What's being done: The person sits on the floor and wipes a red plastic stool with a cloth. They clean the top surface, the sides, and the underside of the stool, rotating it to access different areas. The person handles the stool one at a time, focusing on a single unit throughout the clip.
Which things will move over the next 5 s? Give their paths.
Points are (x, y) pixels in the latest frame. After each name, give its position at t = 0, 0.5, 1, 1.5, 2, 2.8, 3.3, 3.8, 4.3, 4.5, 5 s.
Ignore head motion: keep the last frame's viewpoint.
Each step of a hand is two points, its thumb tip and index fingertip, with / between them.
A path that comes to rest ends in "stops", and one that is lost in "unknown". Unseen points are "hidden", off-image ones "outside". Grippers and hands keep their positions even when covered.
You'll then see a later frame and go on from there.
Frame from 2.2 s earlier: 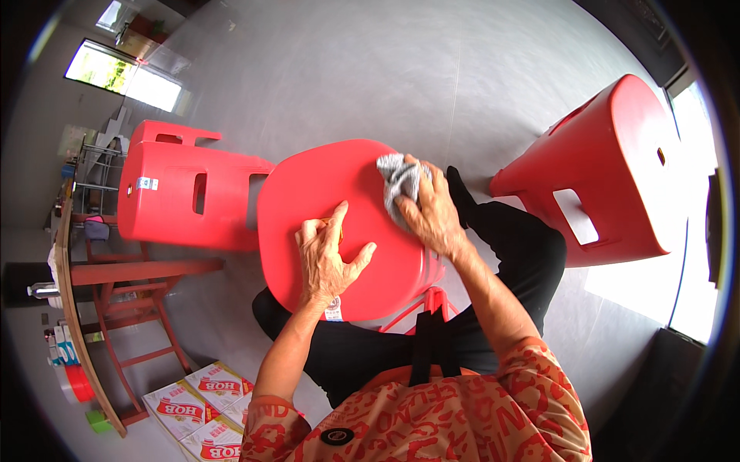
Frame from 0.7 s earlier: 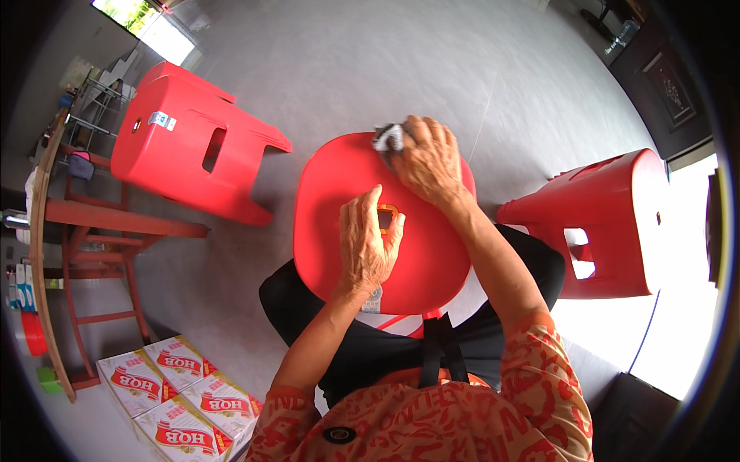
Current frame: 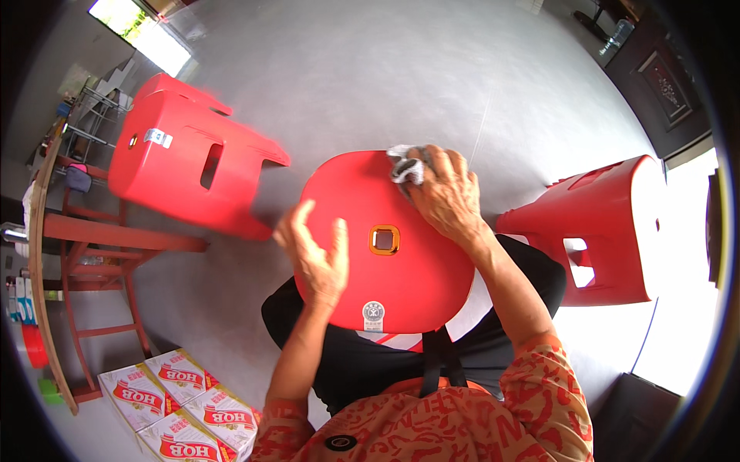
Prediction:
red plastic stool: (385, 240) (386, 245) (393, 244) (390, 255) (389, 250) (406, 247) (405, 255) (408, 242) (407, 237) (405, 233) (399, 240)
grey cleaning cloth: (406, 167) (487, 185) (502, 247) (463, 246) (434, 170) (370, 294) (491, 278) (376, 297) (383, 324) (368, 270) (357, 230)
left hand: (339, 222)/(310, 202) (281, 192)/(310, 191) (291, 268)/(314, 255) (306, 289)/(328, 283) (297, 296)/(319, 285) (316, 278)/(346, 271) (326, 273)/(358, 275) (332, 270)/(364, 281) (341, 272)/(371, 279) (344, 274)/(368, 286) (348, 279)/(374, 282)
right hand: (408, 185)/(416, 155) (482, 188)/(470, 182) (497, 263)/(485, 248) (462, 263)/(457, 239) (437, 191)/(426, 180) (380, 317)/(374, 281) (488, 297)/(481, 268) (390, 316)/(370, 288) (405, 336)/(380, 321) (380, 279)/(364, 259) (370, 242)/(362, 227)

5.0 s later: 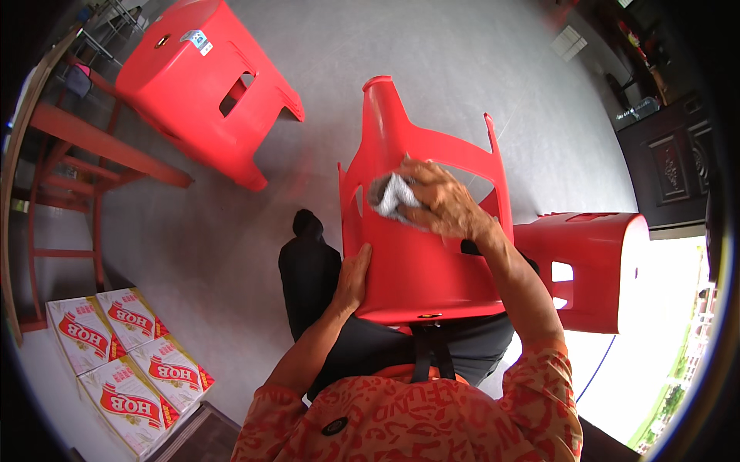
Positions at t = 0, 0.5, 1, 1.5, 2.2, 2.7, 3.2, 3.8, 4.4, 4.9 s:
grey cleaning cloth: (393, 196) (395, 242) (367, 171) (378, 318) (371, 186) (480, 146) (393, 143) (444, 128) (375, 181) (378, 149)
left hand: (365, 244)/(383, 255) (382, 250)/(395, 270) (382, 249)/(403, 266) (332, 234)/(401, 254) (369, 242)/(399, 246) (368, 242)/(385, 256) (371, 244)/(385, 264) (380, 246)/(393, 263) (396, 250)/(404, 274) (387, 252)/(406, 267)
right hand: (403, 211)/(398, 195) (409, 253)/(399, 231) (379, 178)/(381, 167) (396, 324)/(390, 312) (389, 190)/(385, 174) (477, 155)/(483, 160) (401, 158)/(401, 137) (440, 141)/(443, 136) (391, 186)/(385, 172) (393, 161)/(386, 149)

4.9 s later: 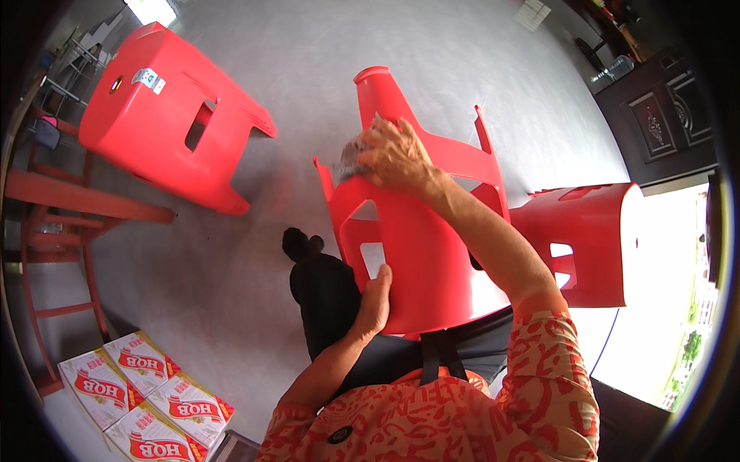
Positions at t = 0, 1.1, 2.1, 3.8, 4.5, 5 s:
red plastic stool: (416, 219) (419, 228) (404, 223) (396, 227) (392, 232) (392, 233)
grey cleaning cloth: (354, 161) (397, 196) (401, 245) (429, 94) (416, 105) (416, 142)
left hand: (381, 266)/(403, 276) (366, 256)/(384, 262) (332, 248)/(340, 243) (423, 310)/(392, 321) (426, 307)/(396, 319) (423, 302)/(398, 312)
right hand: (372, 170)/(363, 159) (402, 224)/(404, 193) (412, 268)/(408, 233) (437, 113)/(437, 92) (422, 122)/(418, 105) (423, 167)/(421, 141)

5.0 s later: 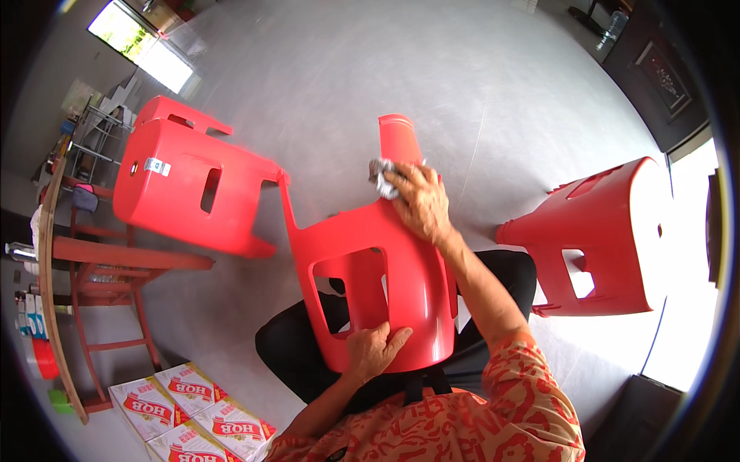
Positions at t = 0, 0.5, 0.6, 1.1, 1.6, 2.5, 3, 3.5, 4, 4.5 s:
red plastic stool: (376, 268) (381, 265) (379, 263) (381, 263) (377, 263) (374, 264) (374, 262) (374, 261) (383, 261) (390, 259)
grey cleaning cloth: (385, 178) (414, 194) (432, 192) (427, 208) (398, 158) (359, 232) (334, 233) (325, 229) (384, 214) (424, 187)
left hand: (410, 331)/(387, 341) (405, 331)/(384, 340) (404, 331)/(385, 339) (408, 328)/(384, 338) (411, 332)/(390, 340) (428, 321)/(403, 332) (439, 319)/(419, 316) (408, 320)/(392, 306) (339, 293)/(357, 289) (354, 289)/(369, 300)
right hand: (398, 200)/(388, 177) (422, 220)/(423, 196) (432, 211)/(434, 197) (429, 234)/(430, 211) (407, 182)/(404, 158) (376, 244)/(361, 229) (351, 237)/(338, 217) (343, 229)/(333, 216) (405, 226)/(388, 205) (419, 207)/(422, 189)

